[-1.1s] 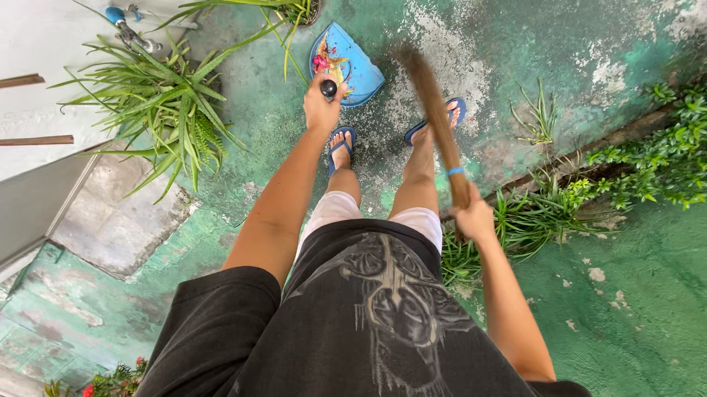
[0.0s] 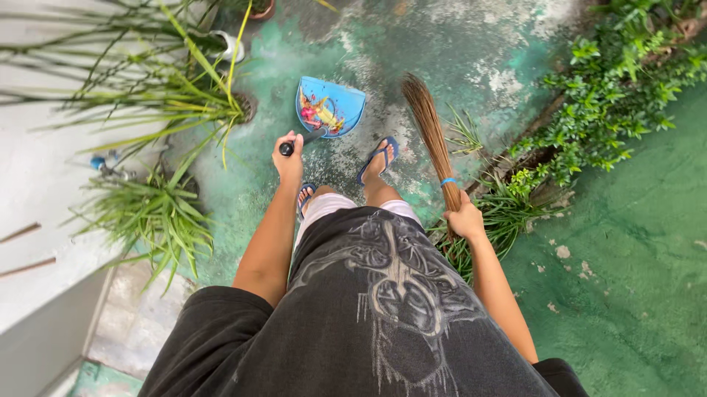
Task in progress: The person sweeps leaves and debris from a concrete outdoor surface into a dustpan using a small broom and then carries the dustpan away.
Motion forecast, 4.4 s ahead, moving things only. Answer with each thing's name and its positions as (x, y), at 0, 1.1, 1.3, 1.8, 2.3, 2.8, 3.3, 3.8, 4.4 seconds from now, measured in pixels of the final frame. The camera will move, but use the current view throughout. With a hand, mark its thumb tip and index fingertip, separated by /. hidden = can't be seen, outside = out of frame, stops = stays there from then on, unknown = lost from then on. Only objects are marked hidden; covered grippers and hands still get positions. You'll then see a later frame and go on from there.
blue long-handled dustpan: (329, 108) (461, 117) (451, 147) (427, 194) (427, 206) (427, 201) (431, 197) stops
brown stick broom with blue band: (435, 149) (387, 266) (347, 287) (323, 337) (391, 383) (470, 363) (478, 317) (483, 293) (487, 286)
left hand: (300, 137)/(295, 137) (491, 97)/(486, 90) (482, 151)/(479, 143) (455, 236)/(452, 229) (457, 254)/(455, 246) (443, 249)/(454, 235) (426, 198)/(433, 181) (369, 219)/(363, 206) (355, 228)/(347, 216)
right hand: (445, 214)/(462, 189) (315, 241)/(324, 246) (283, 245)/(288, 253) (266, 291)/(268, 297) (332, 352)/(340, 352) (424, 359)/(425, 352) (460, 325)/(463, 321) (493, 310)/(497, 316) (509, 321)/(525, 325)

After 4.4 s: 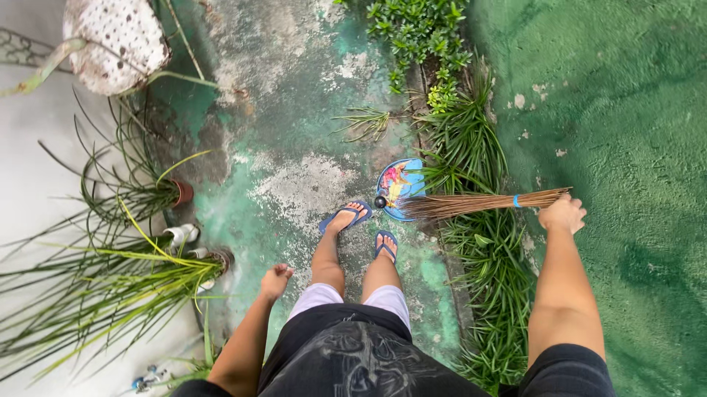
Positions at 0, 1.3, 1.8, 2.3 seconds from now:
brown stick broom with blue band: (484, 203) (428, 172) hidden hidden
left hand: (294, 268)/(286, 265) (174, 185)/(173, 189) (169, 67)/(173, 73) (163, 24)/(168, 34)
right hand: (542, 212)/(565, 198) (324, 165)/(328, 170) (340, 7)/(338, 16) outside

